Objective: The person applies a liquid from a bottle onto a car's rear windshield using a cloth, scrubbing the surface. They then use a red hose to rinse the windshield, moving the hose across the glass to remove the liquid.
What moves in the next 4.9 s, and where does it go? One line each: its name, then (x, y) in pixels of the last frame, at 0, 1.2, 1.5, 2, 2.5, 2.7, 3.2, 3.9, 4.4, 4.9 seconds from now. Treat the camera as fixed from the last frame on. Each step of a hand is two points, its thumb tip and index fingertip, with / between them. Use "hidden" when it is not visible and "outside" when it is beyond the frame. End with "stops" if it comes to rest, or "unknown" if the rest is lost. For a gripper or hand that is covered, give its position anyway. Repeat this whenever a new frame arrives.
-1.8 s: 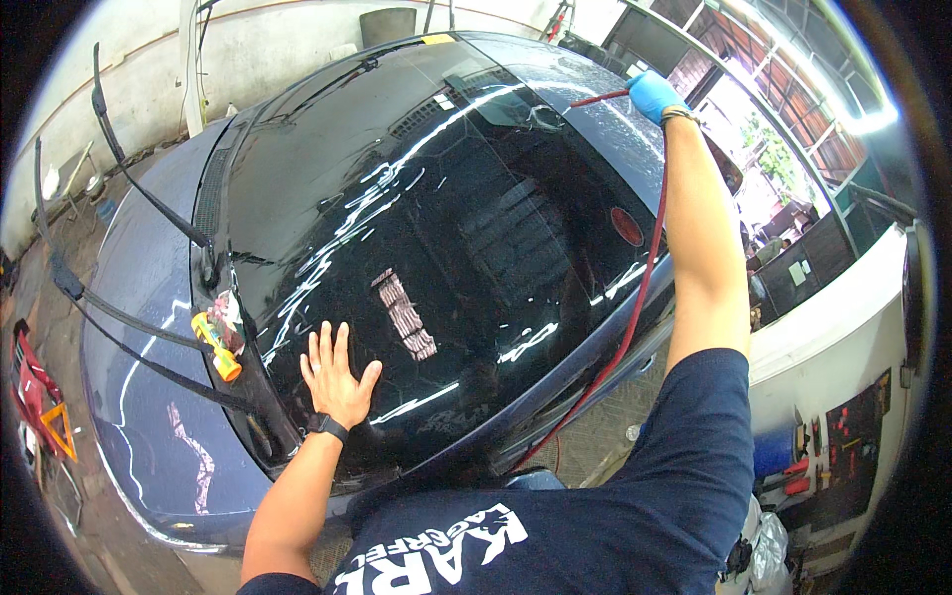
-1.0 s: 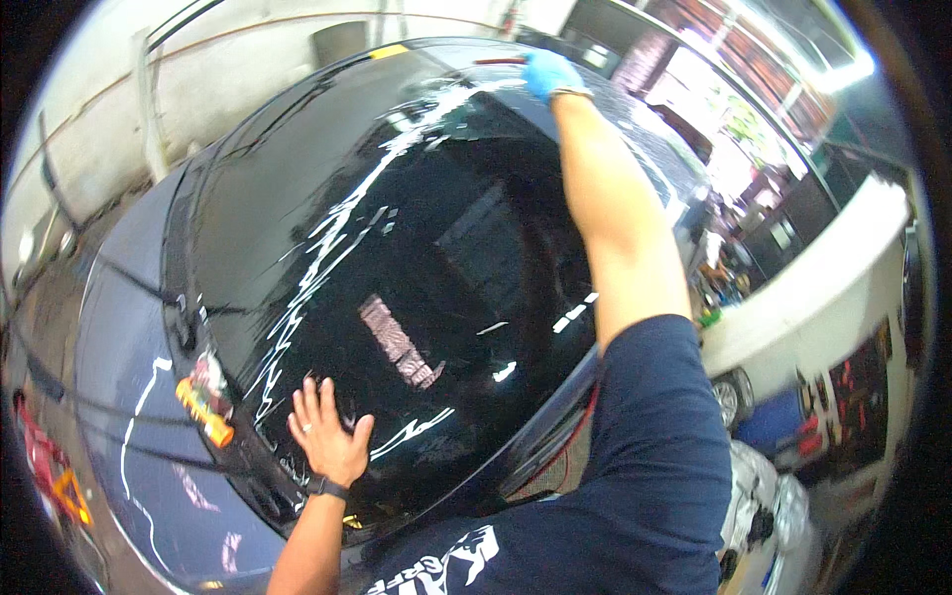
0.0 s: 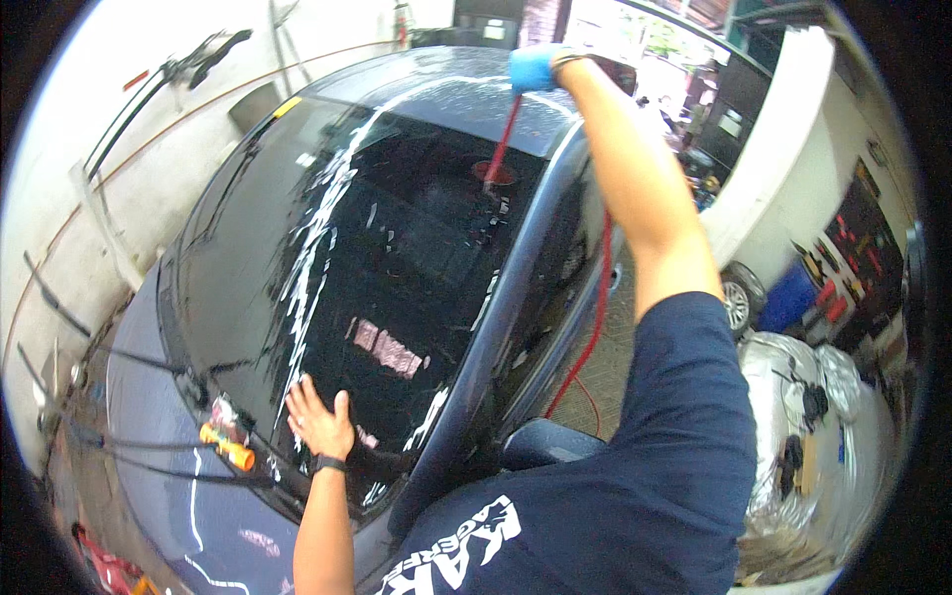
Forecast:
red hose: (605, 253) (498, 203) (524, 174) (608, 163) (549, 159) (509, 152) (432, 178) (483, 159) (597, 258) (492, 217)
right hand: (519, 88)/(521, 84) (379, 58)/(374, 60) (413, 68)/(412, 73) (505, 115)/(501, 124) (450, 105)/(437, 111) (410, 91)/(397, 96) (325, 103)/(318, 104) (385, 126)/(377, 136) (469, 198)/(457, 205) (370, 185)/(357, 190)

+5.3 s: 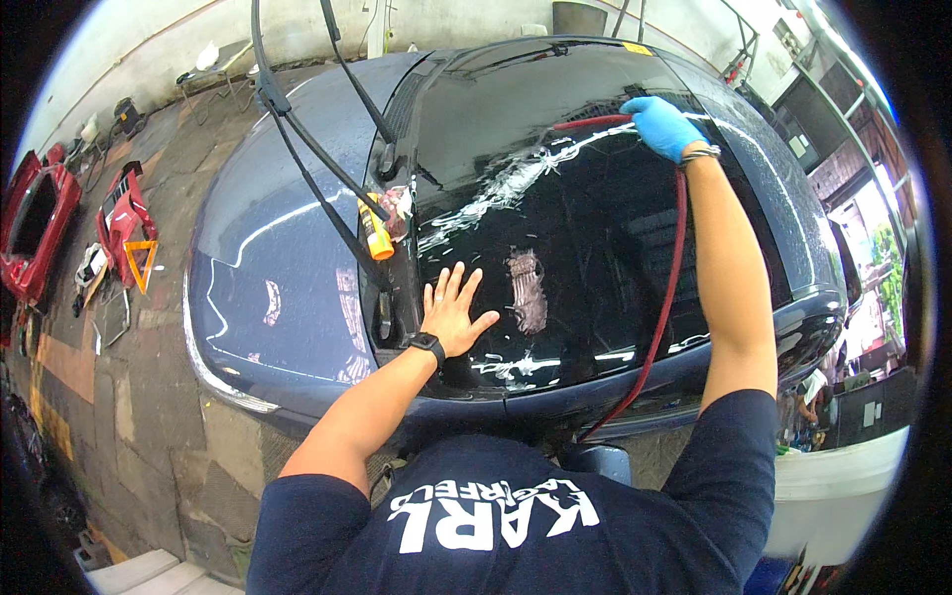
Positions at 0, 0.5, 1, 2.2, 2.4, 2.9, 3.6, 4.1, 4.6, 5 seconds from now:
red hose: (680, 238) (611, 232) (597, 242) (692, 268) (715, 269) (729, 274) (681, 247) (668, 237) (691, 242) (707, 252)
right hand: (637, 118)/(623, 112) (559, 103)/(550, 98) (523, 108)/(512, 106) (644, 140)/(627, 140) (677, 153)/(659, 148) (695, 160)/(680, 152) (655, 116)/(649, 109) (641, 112)/(634, 105) (666, 121)/(659, 118) (687, 135)/(677, 130)

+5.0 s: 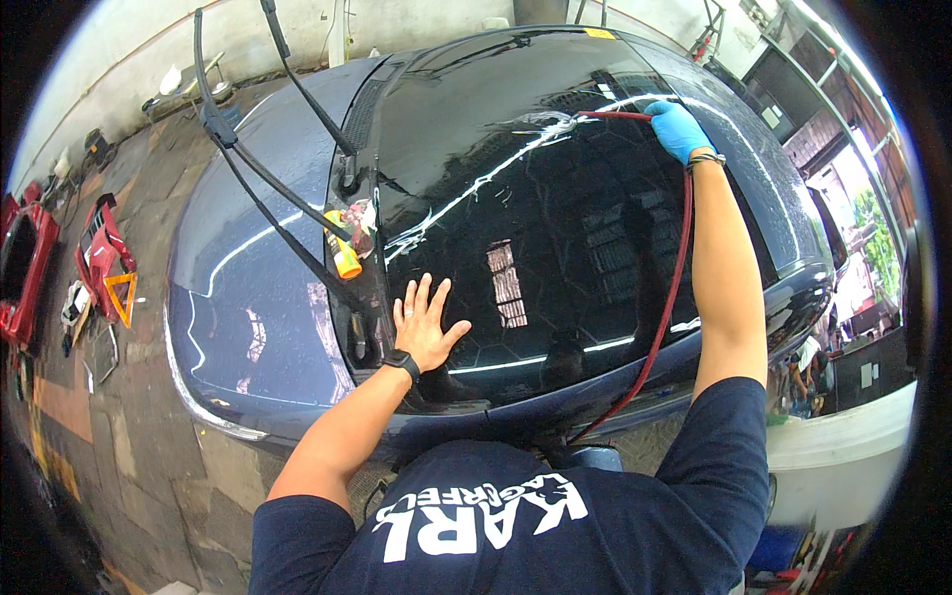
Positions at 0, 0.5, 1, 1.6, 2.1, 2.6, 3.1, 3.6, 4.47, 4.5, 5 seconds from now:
red hose: (686, 238) (710, 250) (731, 274) (739, 311) (748, 346) (750, 398) (744, 441) (732, 463) (709, 373) (707, 368) (704, 366)
left hand: (468, 325)/(445, 282) (467, 323)/(445, 280) (468, 322)/(443, 278) (466, 319)/(441, 276) (463, 316)/(438, 275) (461, 314)/(436, 273) (461, 318)/(438, 277) (463, 338)/(436, 299) (466, 429)/(449, 381) stops
right hand: (657, 119)/(646, 114) (679, 139)/(666, 131) (696, 176)/(684, 167) (712, 220)/(700, 208) (726, 260)/(716, 247) (736, 318)/(727, 300) (732, 374)/(725, 353) (719, 402)/(712, 380) (691, 289)/(681, 271) (689, 284)/(680, 267) (683, 291)/(673, 273)

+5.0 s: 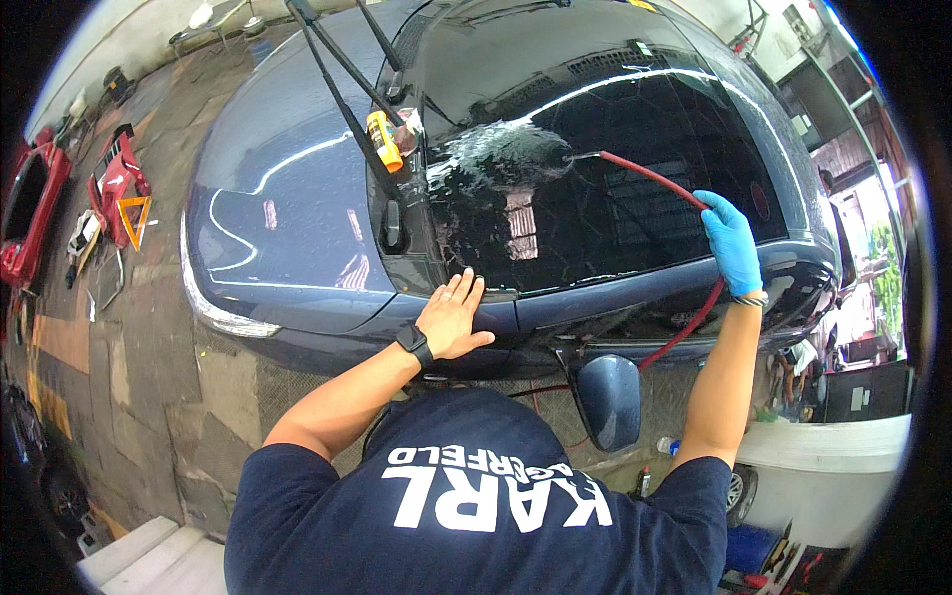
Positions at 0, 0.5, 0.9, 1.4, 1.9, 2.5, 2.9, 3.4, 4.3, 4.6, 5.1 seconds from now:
red hose: (720, 286) (726, 357) (702, 389) (675, 285) (673, 256) (703, 365) (791, 384) (813, 383) (806, 384) stops
left hand: (489, 334)/(477, 278) (482, 283)/(447, 240) (514, 207)/(524, 221) (554, 219)/(554, 236) (607, 227)/(598, 198) (692, 253)/(702, 216) (665, 283)/(672, 225) (669, 287)/(672, 230) (663, 287)/(668, 229) stops
right hand: (703, 212)/(694, 196) (722, 295)/(715, 275) (702, 318)/(696, 309) (697, 314)/(689, 304) (686, 274)/(676, 267) (728, 303)/(718, 295) (829, 309)/(826, 303) (846, 297)/(841, 296) (842, 296)/(835, 296) (843, 296)/(835, 295) (843, 286)/(835, 289)

